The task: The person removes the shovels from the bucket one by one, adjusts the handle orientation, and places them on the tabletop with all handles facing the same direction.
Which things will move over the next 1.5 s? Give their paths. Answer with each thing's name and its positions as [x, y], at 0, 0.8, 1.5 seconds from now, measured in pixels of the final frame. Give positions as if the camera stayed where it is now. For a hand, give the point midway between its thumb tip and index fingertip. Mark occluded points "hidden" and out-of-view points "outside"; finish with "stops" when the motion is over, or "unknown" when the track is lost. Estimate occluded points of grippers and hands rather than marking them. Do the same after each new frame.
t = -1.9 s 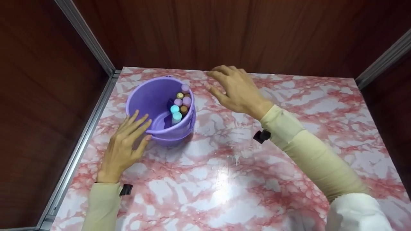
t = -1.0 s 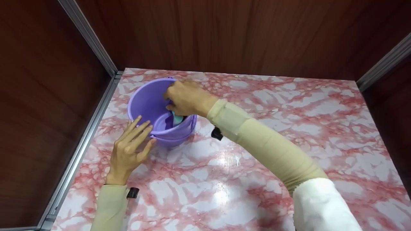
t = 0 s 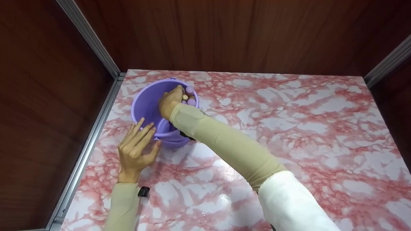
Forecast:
blue shovel with wooden handle: [182, 99] [176, 90] [175, 83]
right hand: [173, 105] [168, 90] [184, 80]

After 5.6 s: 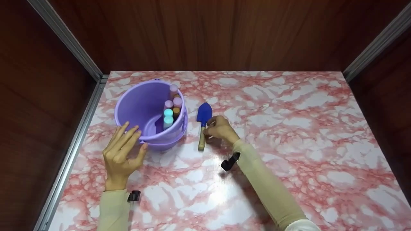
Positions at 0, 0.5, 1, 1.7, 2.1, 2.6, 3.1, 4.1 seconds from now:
purple square shovel with pink handle: [168, 106] [168, 106] [168, 106] [168, 106] [168, 105] [168, 104] [167, 101] [161, 93]
right hand: [208, 127] [206, 126] [203, 115] [164, 76] [158, 99] [155, 109] [153, 109] [162, 84]

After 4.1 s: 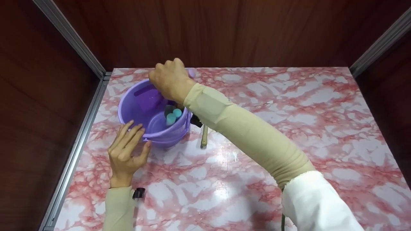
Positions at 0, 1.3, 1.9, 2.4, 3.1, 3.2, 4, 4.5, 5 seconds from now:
purple square shovel with pink handle: [164, 90] [192, 91] [209, 95] [219, 106] [226, 116] [226, 117] [226, 119] [220, 116] [220, 116]
right hand: [166, 81] [202, 96] [214, 101] [222, 112] [228, 121] [228, 121] [229, 123] [227, 105] [194, 82]

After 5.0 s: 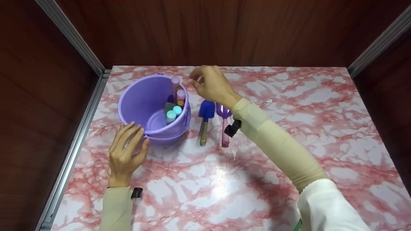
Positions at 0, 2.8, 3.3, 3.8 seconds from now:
purple pointed shovel with pink handle: [174, 94] hidden [162, 80] [169, 74]

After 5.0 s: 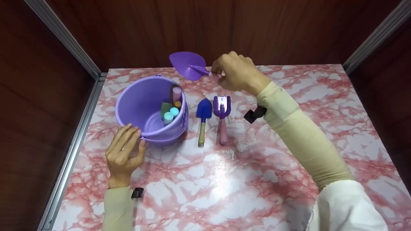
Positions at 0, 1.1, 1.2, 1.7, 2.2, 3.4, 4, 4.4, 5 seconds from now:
purple pointed shovel with pink handle: hidden [230, 91] [231, 92] [237, 99] [241, 106] [242, 116] [242, 119] stops

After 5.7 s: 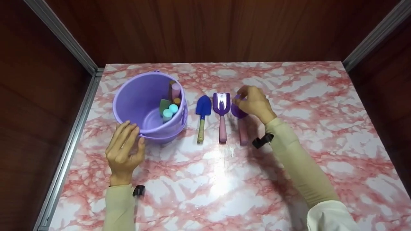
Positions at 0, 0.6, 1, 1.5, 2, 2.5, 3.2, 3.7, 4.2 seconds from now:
green shovel with wooden handle: [169, 100] [169, 100] [169, 100] [169, 100] [168, 97] [167, 95] [165, 92] [160, 84] [167, 74]
right hand: [239, 97] [207, 71] [178, 71] [166, 94] [165, 96] [163, 99] [161, 93] [161, 79] [176, 74]

